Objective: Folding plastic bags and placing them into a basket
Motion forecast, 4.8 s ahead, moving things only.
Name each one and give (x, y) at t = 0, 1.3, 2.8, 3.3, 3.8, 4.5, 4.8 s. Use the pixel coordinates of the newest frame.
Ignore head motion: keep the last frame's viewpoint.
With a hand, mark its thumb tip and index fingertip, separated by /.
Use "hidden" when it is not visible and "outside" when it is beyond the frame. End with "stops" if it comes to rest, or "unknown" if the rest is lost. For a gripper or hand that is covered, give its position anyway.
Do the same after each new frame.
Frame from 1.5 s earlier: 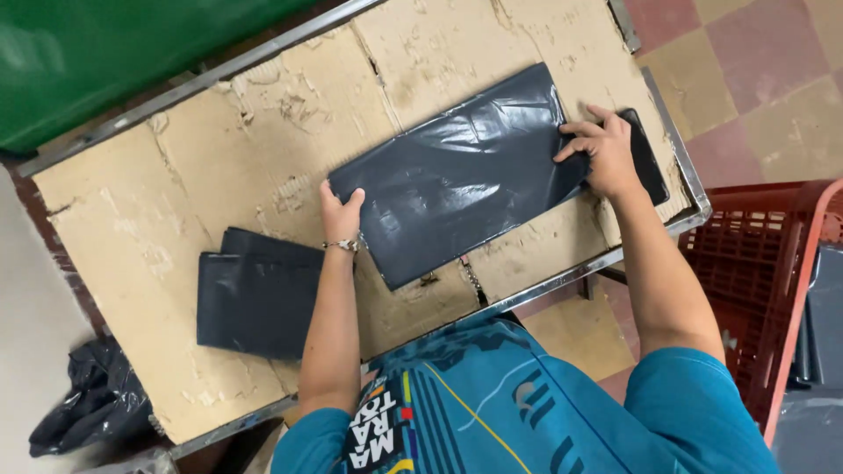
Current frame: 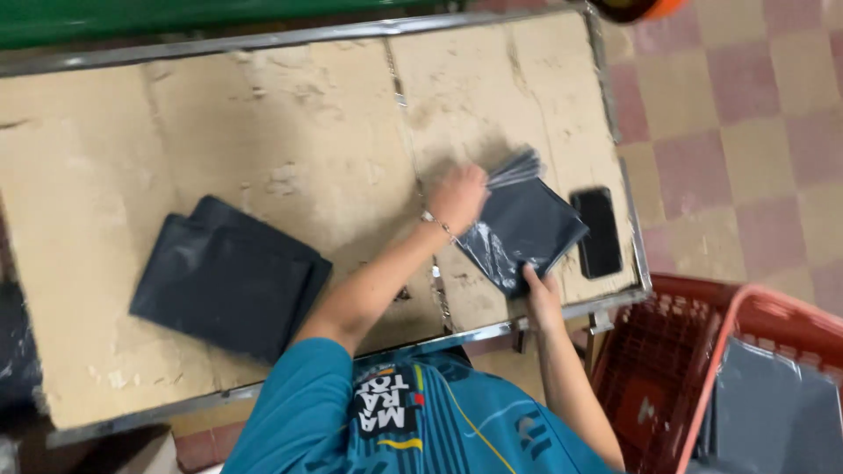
dark gray plastic bag: (523, 226) (416, 277) (268, 307) (738, 407) (742, 411) (722, 398) (722, 398)
dark gray plastic bag: (230, 279) (214, 297) (273, 336) (746, 421) hidden hidden hidden
left hand: (488, 196)/(477, 181) (159, 285)/(155, 279) (271, 330)/(278, 305) (720, 398)/(736, 374) (743, 371)/(759, 354) (708, 459)/(745, 399) (715, 461)/(748, 404)
right hand: (528, 258)/(533, 255) (404, 301)/(412, 265) (315, 345)/(332, 279) outside/(779, 464) outside (774, 398)/(810, 379) (784, 404)/(828, 383)

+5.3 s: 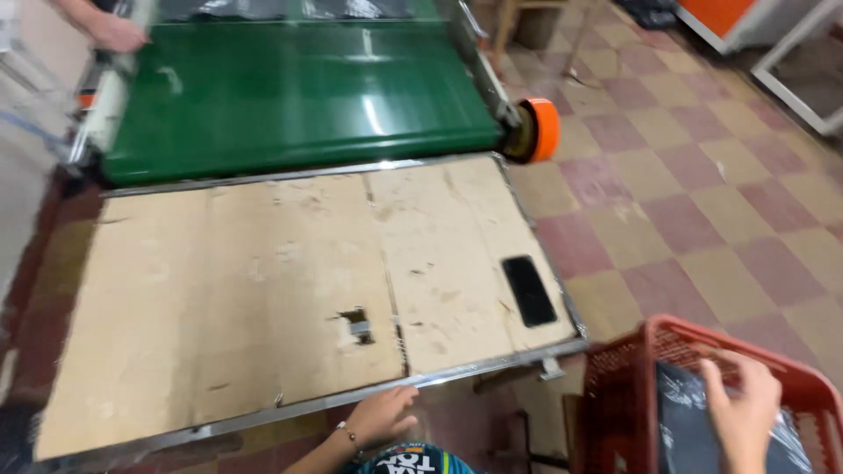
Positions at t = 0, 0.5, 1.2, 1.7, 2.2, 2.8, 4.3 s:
dark gray plastic bag: (221, 9) (221, 9) (221, 9) (221, 9) (150, 94) outside (153, 226)
dark gray plastic bag: (358, 8) (358, 8) (358, 8) (358, 8) (362, 123) (414, 215) (414, 215)
left hand: (416, 419)/(419, 395) (280, 412)/(280, 405) (255, 268)/(258, 263) (224, 193)/(229, 197) (186, 213)/(190, 227) (63, 437)/(58, 421) (186, 346)/(160, 338)
right hand: (704, 361)/(709, 356) (387, 318)/(397, 292) (365, 251)/(373, 248) (358, 173)/(357, 176) (381, 190)/(382, 196) (262, 294)/(263, 293) (320, 278)/(333, 252)

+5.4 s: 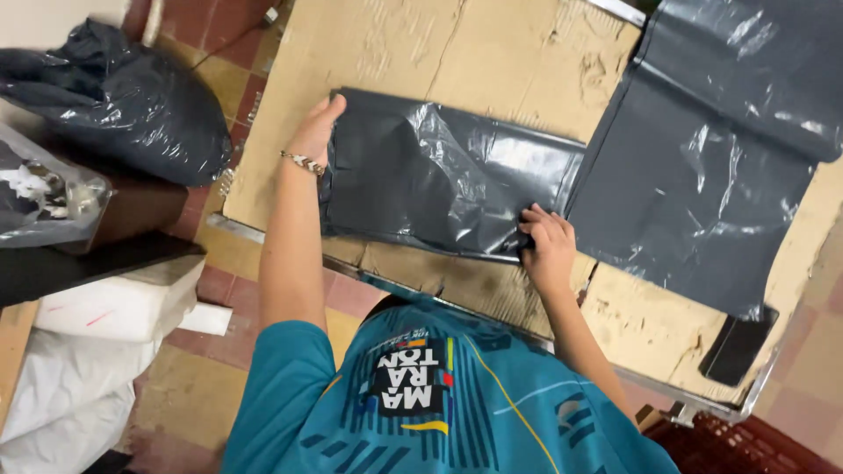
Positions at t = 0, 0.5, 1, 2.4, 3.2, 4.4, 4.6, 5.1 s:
dark gray plastic bag: (448, 175) (449, 193) (478, 220) (433, 158) stops
dark gray plastic bag: (711, 151) (711, 151) (711, 151) (718, 179) (673, 360) (619, 174) (616, 167) (640, 166)
left hand: (332, 95)/(334, 89) (374, 245)/(367, 233) (422, 193)/(425, 200) (595, 213)/(617, 227) outside (664, 134)/(663, 110) (672, 175)/(666, 162) (644, 136)/(636, 153)
right hand: (526, 244)/(522, 230) (480, 261)/(480, 223) (474, 283)/(468, 288) (588, 275)/(589, 270) outside (750, 116)/(777, 120) (757, 114)/(793, 120) (826, 121)/(834, 110)

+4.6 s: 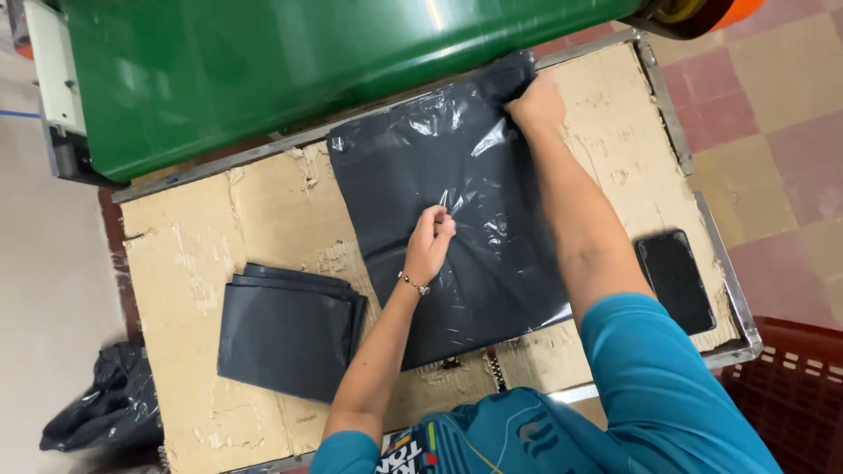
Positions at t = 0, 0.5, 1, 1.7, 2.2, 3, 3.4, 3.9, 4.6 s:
dark gray plastic bag: (287, 332) (287, 332) (287, 332) (287, 332) (287, 332) (287, 332) (297, 326) (238, 381) (265, 368)
dark gray plastic bag: (448, 217) (457, 217) (492, 287) (505, 299) (556, 287) (552, 371) (488, 348) (329, 426) (249, 381)
left hand: (450, 222)/(447, 210) (407, 211)/(434, 210) (382, 251)/(384, 247) (488, 387)/(477, 381) (506, 258)/(495, 261) (511, 378)/(482, 361) (230, 343)/(208, 347) (228, 396)/(275, 365) (225, 355)/(203, 350)
right hand: (507, 106)/(539, 87) (517, 104)/(520, 88) (598, 278)/(591, 278) (489, 378)/(482, 345) (594, 332)/(582, 327) (585, 342)/(577, 324) (547, 350)/(546, 341) (387, 423)/(382, 379) (319, 374)/(330, 340)

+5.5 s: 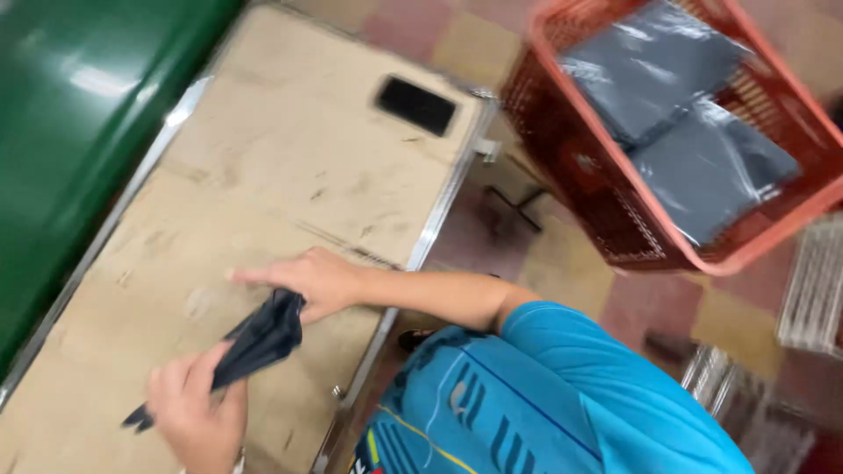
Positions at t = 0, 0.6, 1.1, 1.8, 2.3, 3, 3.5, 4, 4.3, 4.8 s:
dark gray plastic bag: (237, 353) (735, 161) hidden hidden hidden hidden hidden hidden hidden hidden
dark gray plastic bag: (240, 349) (755, 154) (766, 170) (720, 191) hidden hidden hidden hidden hidden hidden
dark gray plastic bag: hidden hidden hidden hidden hidden hidden hidden outside outside (1, 93)
left hand: (241, 360)/(228, 343) (657, 154)/(649, 126) (677, 173)/(681, 152) (683, 236)/(665, 225) (473, 315)/(460, 314) (333, 414)/(329, 413) (260, 358)/(262, 356) (117, 313)/(121, 312) (61, 307)/(72, 309) (54, 374)/(84, 369)
right hand: (286, 330)/(241, 273) (768, 173)/(767, 176) (780, 187)/outside (698, 161)/(729, 117) (501, 234)/(477, 216) (265, 302)/(191, 270) (276, 224)/(275, 221) (206, 172)/(207, 173) (171, 153)/(174, 155) (223, 159)/(227, 164)

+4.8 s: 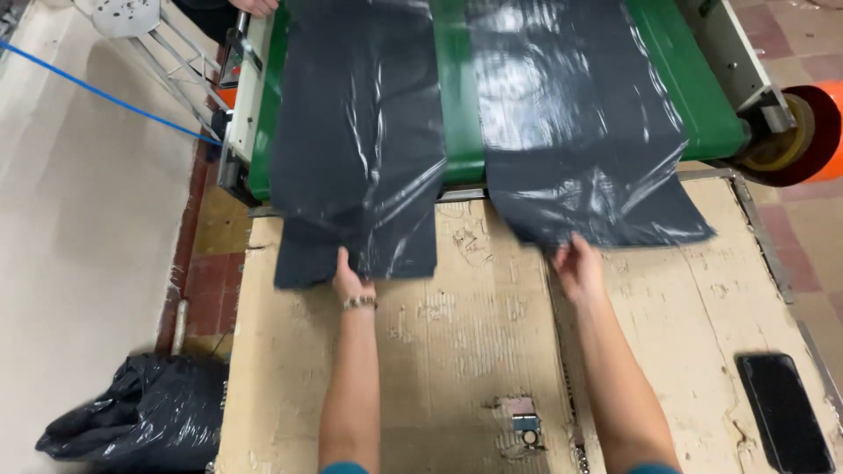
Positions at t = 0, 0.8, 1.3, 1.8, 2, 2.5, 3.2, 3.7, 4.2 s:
dark gray plastic bag: (358, 145) hidden outside (304, 473) (272, 473) (308, 367) outside outside outside
dark gray plastic bag: (586, 125) (607, 261) stops
left hand: (342, 244)/(347, 252) outside (297, 406)/(268, 406) (299, 466)/outside (356, 408)/(346, 394) (402, 369)/(388, 343) (277, 358)/(309, 355) (345, 453)/(330, 438) outside
right hand: (572, 237)/(569, 242) outside (462, 346)/(478, 331) (505, 404)/(512, 384) (448, 428)/(443, 391) (438, 253)/(438, 217) (474, 405)/(466, 409) (475, 468)/(452, 430) outside

